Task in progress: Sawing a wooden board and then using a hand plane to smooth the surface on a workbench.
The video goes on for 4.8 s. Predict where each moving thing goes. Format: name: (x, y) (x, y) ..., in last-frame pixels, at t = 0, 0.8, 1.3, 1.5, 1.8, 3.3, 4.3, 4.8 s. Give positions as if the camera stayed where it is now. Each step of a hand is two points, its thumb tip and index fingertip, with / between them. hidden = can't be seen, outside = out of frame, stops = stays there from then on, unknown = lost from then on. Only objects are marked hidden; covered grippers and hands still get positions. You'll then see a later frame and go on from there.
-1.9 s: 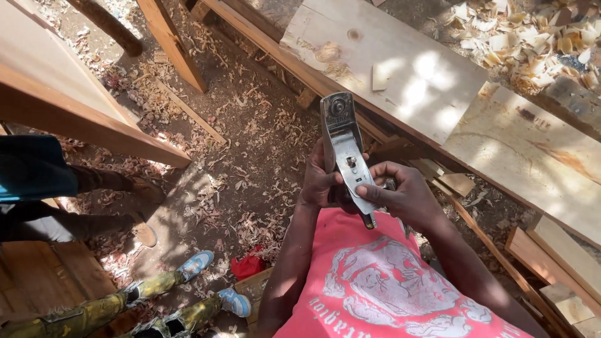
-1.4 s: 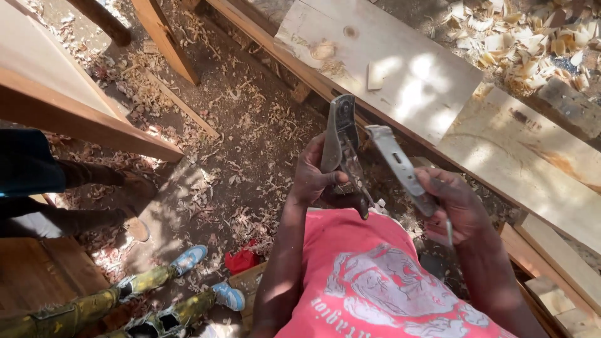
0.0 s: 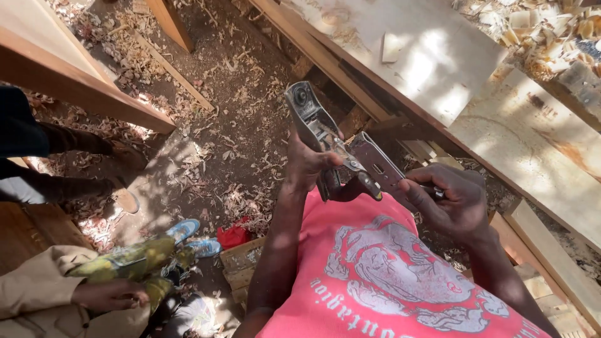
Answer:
metal hand plane: (325, 139) (381, 133) (405, 125) (354, 42) outside outside (315, 5) (316, 3)
flat steel plane blade with chipbreaker: (381, 169) (438, 144) (491, 90) (450, 46) (330, 14) (285, 17) (322, 23) (322, 31)
chrome lever cap with red label: (437, 192) (459, 209) (517, 149) (491, 101) (377, 51) (342, 57) outside outside
left hand: (342, 155)/(315, 111) (359, 120)/(406, 101) (389, 136)/(418, 105) (350, 68)/(365, 25) (252, 6)/outside (266, 49)/outside (298, 20)/outside (307, 21)/outside
right hand: (403, 180)/(403, 182) (463, 156)/(454, 162) (517, 99)/(506, 103) (477, 50)/(463, 61) (359, 12)/(353, 29) (307, 14)/(304, 23) outside outside

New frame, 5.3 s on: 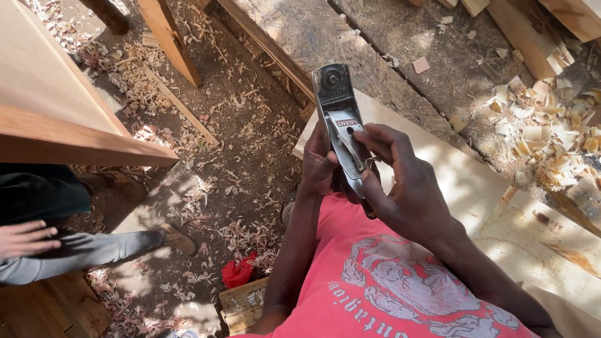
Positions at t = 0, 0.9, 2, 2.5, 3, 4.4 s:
metal hand plane: (344, 133) (342, 111) hidden hidden hidden (542, 151)
chrome lever cap with red label: (353, 144) (350, 125) (529, 94) (534, 104) (543, 135) hidden
left hand: (335, 157)/(340, 118) (331, 139)/(342, 99) unknown
right hand: (368, 170)/(378, 128) (359, 138)/(362, 138) (514, 129)/(497, 121) (491, 134)/(526, 104) (534, 161)/(540, 131) (462, 154)/(460, 169)

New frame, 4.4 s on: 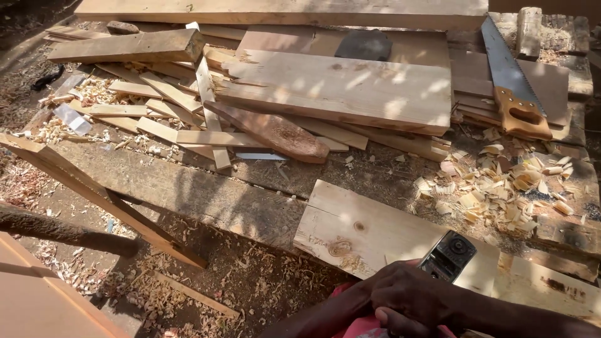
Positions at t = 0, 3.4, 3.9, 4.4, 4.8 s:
metal hand plane: (436, 269) hidden hidden (459, 254) (438, 258)
chrome lever cap with red label: hidden hidden hidden (464, 261) (441, 267)

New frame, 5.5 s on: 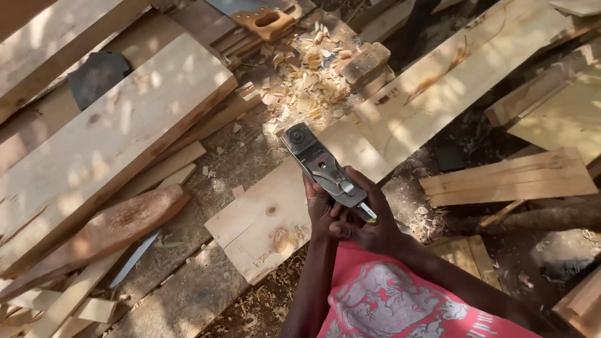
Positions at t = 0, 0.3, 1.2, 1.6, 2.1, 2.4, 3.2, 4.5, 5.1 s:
metal hand plane: (324, 172) (395, 171) (370, 156) (369, 169) (371, 165) (334, 101) (333, 228) (303, 290) (244, 256)
chrome lever cap with red label: (331, 178) (403, 180) (376, 163) (374, 175) (377, 169) (340, 101) (338, 234) (312, 298) (252, 266)
left hand: (317, 184)/(313, 160) (354, 177)/(345, 151) (306, 128)/(296, 139) (285, 119)/(285, 139) (279, 121)/(282, 138) (280, 122)/(284, 136) (327, 239)/(336, 206) (300, 323)/(280, 261) (234, 277)/(230, 223)
right hand: (331, 232)/(350, 167) (400, 195)/(408, 164) (371, 175)/(375, 150) (377, 192)/(378, 171) (382, 186)/(382, 165) (339, 106)/(342, 93) (384, 273)/(361, 222) (345, 232)/(362, 232) (309, 188)/(332, 184)

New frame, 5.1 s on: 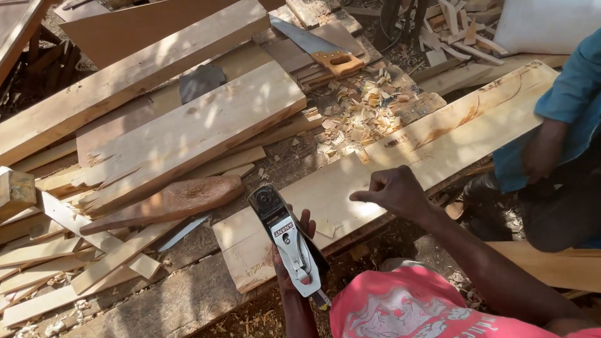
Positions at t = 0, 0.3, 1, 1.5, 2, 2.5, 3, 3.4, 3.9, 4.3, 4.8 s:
metal hand plane: (287, 240) (318, 214) (316, 181) (323, 173) (330, 175) (335, 183) (348, 200) (343, 193) (398, 194) (380, 133) (387, 132)
chrome lever cap with red label: (292, 251) (324, 220) (322, 185) (328, 178) (333, 181) (338, 188) (351, 207) (346, 203) (403, 199) (384, 131) (389, 131)
left hand: (277, 254)/(281, 211) (313, 230)/(305, 200) (313, 198)/(292, 166) (316, 184)/(309, 162) (324, 186)/(321, 166) (334, 193)/(337, 175) (339, 215)/(342, 186) (330, 188)/(354, 177) (339, 141)/(339, 162) (333, 142)/(335, 161) (334, 143)/(336, 160)
right hand: (353, 199)/(375, 200) (327, 238)/(349, 231) (343, 198)/(350, 197) (346, 193)/(352, 188) (347, 192)/(360, 198) (351, 201)/(361, 207) (356, 226)/(367, 232) (377, 259)/(383, 201) (404, 213)/(407, 198) (378, 133)/(382, 124) (389, 135)/(391, 128)

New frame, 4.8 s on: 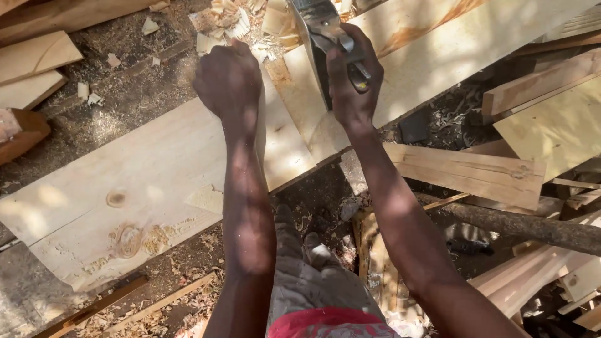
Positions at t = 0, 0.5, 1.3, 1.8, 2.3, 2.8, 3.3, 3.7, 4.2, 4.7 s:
metal hand plane: (331, 39) (336, 44) (340, 172) (332, 136) (325, 106) (332, 37) (340, 17) (389, 136) (443, 301) (422, 305)
chrome lever cap with red label: (336, 38) (340, 40) (345, 178) (339, 143) (331, 112) (338, 43) (349, 22) (394, 136) (462, 305) (420, 323)
left hand: (232, 40)/(239, 74) (233, 42)/(235, 68) (228, 45)/(236, 73) (227, 41)/(238, 67) (226, 45)/(238, 73) (226, 43)/(234, 67) (232, 43)/(242, 70) (322, 94)/(304, 61) (459, 301)/(387, 207) outside/(404, 261)
right hand: (334, 51)/(340, 30) (334, 45)/(341, 30) (352, 210)/(358, 175) (342, 175)/(346, 144) (333, 136)/(336, 113) (335, 62)/(341, 38) (350, 31)/(350, 7) (437, 171)/(436, 187) outside outside

